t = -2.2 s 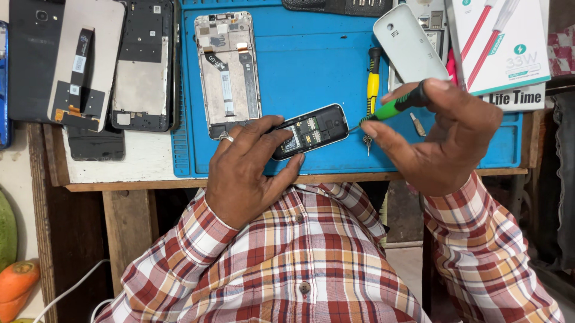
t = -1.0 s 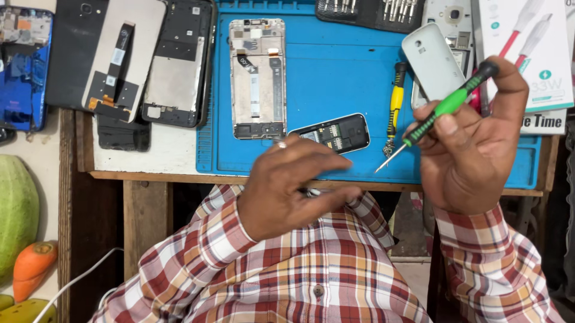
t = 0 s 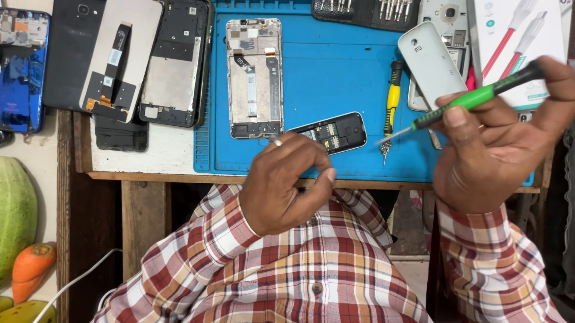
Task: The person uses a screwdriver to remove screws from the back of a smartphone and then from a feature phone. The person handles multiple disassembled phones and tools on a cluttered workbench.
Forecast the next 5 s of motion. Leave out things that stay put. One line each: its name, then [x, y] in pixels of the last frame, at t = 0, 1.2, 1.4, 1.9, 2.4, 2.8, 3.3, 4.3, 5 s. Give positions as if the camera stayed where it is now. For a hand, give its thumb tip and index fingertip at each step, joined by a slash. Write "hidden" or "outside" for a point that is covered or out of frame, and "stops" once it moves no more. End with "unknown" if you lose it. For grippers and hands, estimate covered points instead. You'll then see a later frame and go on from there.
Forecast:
green and black screwdriver: [465, 102] [439, 114] [424, 118] [403, 125] [392, 123] [381, 120] [381, 119] [379, 116] [365, 121]
black feature phone with open back: [328, 135] [331, 104] [326, 104] [324, 106] [322, 106] stops
left hand: [333, 173]/[326, 171] [343, 151]/[355, 126] [334, 151]/[345, 125] [332, 153]/[343, 128] stops
right hand: [452, 109]/[531, 75] [430, 122]/[497, 88] [412, 127]/[476, 94] [393, 132]/[455, 106] [382, 134]/[436, 109] [365, 130]/[413, 100] [361, 129]/[415, 97] [364, 128]/[412, 91] [357, 134]/[389, 99]

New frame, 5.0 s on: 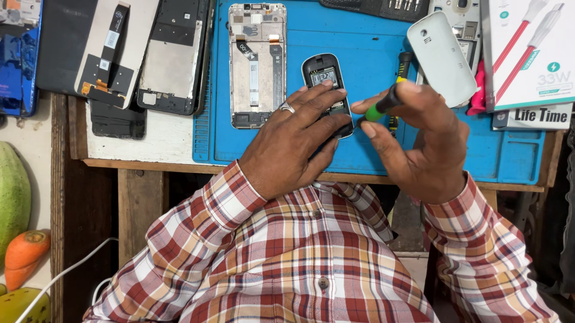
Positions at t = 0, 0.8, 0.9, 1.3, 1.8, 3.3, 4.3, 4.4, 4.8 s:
green and black screwdriver: [377, 110] [377, 108] [370, 110] [384, 104] [385, 104] [396, 112] [403, 101] [395, 96] [393, 110]
left hand: [337, 143]/[348, 117] [338, 143]/[346, 117] [338, 142]/[345, 116] [335, 142]/[343, 117] [334, 142]/[342, 117] [349, 135]/[353, 112] [345, 138]/[328, 58] [344, 138]/[327, 58] [343, 142]/[325, 62]
right hand: [366, 125]/[406, 87] [360, 122]/[402, 81] [360, 123]/[394, 82] [371, 117]/[420, 75] [365, 112]/[425, 74] [403, 131]/[467, 96] [378, 111]/[452, 68] [378, 112]/[438, 66] [365, 129]/[436, 83]

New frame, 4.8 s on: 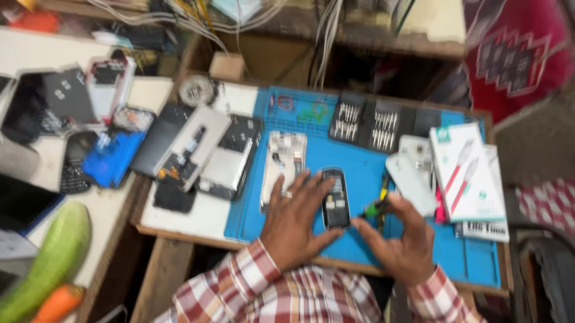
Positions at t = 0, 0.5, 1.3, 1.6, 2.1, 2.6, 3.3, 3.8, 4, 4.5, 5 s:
green and black screwdriver: [373, 210] [367, 218] [373, 215] [365, 218] [362, 219] [367, 217] [370, 217] [371, 213] [371, 214] [371, 216] [382, 211]
black feature phone with open back: [334, 198] [336, 208] [335, 209] [334, 208] [335, 209] [335, 209] [337, 210] [338, 208] [338, 208] [338, 208] [340, 201]
left hand: [342, 233]/[330, 178] [342, 242]/[329, 190] [342, 243]/[329, 191] [342, 242]/[328, 191] [342, 243]/[328, 192] [342, 242]/[328, 193] [342, 243]/[329, 194] [148, 158]/[235, 108] [113, 160]/[213, 99] [334, 241]/[329, 221] [336, 243]/[333, 226]
right hand: [358, 223]/[393, 194] [356, 234]/[381, 200] [357, 230]/[393, 196] [356, 235]/[379, 199] [355, 234]/[377, 198] [352, 232]/[385, 197] [357, 233]/[389, 198] [359, 228]/[390, 192] [358, 229]/[390, 193] [359, 232]/[392, 195] [371, 229]/[406, 191]

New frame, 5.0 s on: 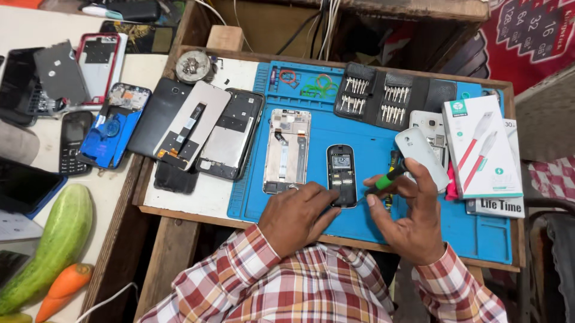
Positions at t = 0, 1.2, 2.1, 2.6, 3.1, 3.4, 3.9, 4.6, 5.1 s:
green and black screwdriver: [383, 183] [368, 198] [383, 178] [369, 184] [368, 201] [367, 190] [436, 178] [427, 177] [428, 179]
black feature phone with open back: [341, 176] [342, 185] [335, 165] [330, 165] [329, 173] stops
left hand: [337, 217]/[334, 201] [337, 222]/[334, 200] [336, 206]/[332, 185] [334, 207]/[328, 186] [315, 235]/[308, 221] [302, 239]/[294, 225] [312, 245]/[298, 223] stops
right hand: [372, 202]/[408, 162] [359, 217]/[386, 182] [371, 193]/[408, 158] [356, 200]/[385, 170] [354, 213]/[383, 181] [357, 206]/[387, 170] [425, 185]/[472, 141] [429, 176]/[424, 163] [441, 172]/[428, 182]

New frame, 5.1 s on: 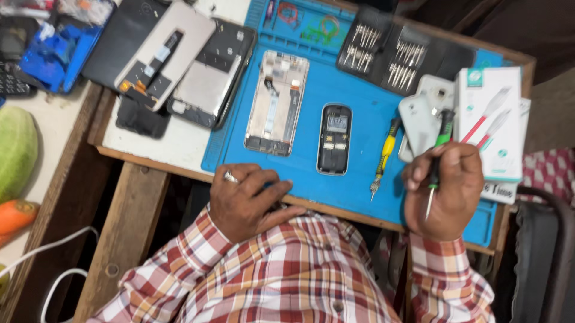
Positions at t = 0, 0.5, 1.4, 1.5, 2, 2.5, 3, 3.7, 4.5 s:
green and black screwdriver: [438, 157] [445, 155] [413, 154] [410, 156] [402, 156] [387, 158] [369, 171] [354, 179] [368, 173]
black feature phone with open back: [334, 139] [334, 139] [334, 139] [334, 139] [334, 139] [334, 139] [334, 139] [332, 154] [343, 152]
left hand: [301, 214]/[286, 187] [302, 213]/[285, 184] [303, 212]/[285, 182] [303, 211]/[285, 182] [303, 210]/[286, 181] [303, 210]/[286, 181] [308, 206]/[297, 174] [321, 192]/[325, 169] [331, 187]/[335, 165]
right hand: [457, 152]/[437, 161] [471, 149]/[445, 162] [394, 161]/[484, 143] [391, 160]/[477, 145] [385, 159]/[446, 139] [370, 163]/[422, 145] [354, 175]/[396, 155] [340, 188]/[370, 166] [353, 183]/[391, 152]

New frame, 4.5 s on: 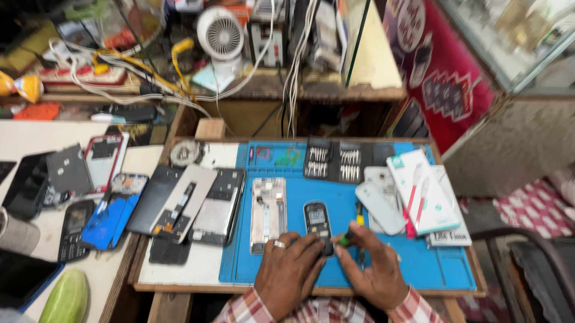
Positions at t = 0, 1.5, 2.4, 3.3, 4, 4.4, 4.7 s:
green and black screwdriver: [344, 240] [353, 223] [337, 227] [355, 215] [431, 206] [400, 233] [393, 222]
black feature phone with open back: [318, 229] [317, 216] [324, 214] [314, 214] [318, 213] [320, 218] [319, 225]
left hand: [323, 262]/[321, 242] [325, 251]/[321, 229] [320, 242]/[317, 220] [332, 242]/[315, 223] [323, 253]/[325, 211] [310, 245]/[329, 211] [326, 262]/[326, 231]
right hand: [338, 253]/[352, 219] [341, 233]/[365, 202] [333, 240]/[343, 208] [347, 225]/[368, 194] [418, 212]/[453, 182] [395, 249]/[390, 223] [382, 235]/[382, 207]

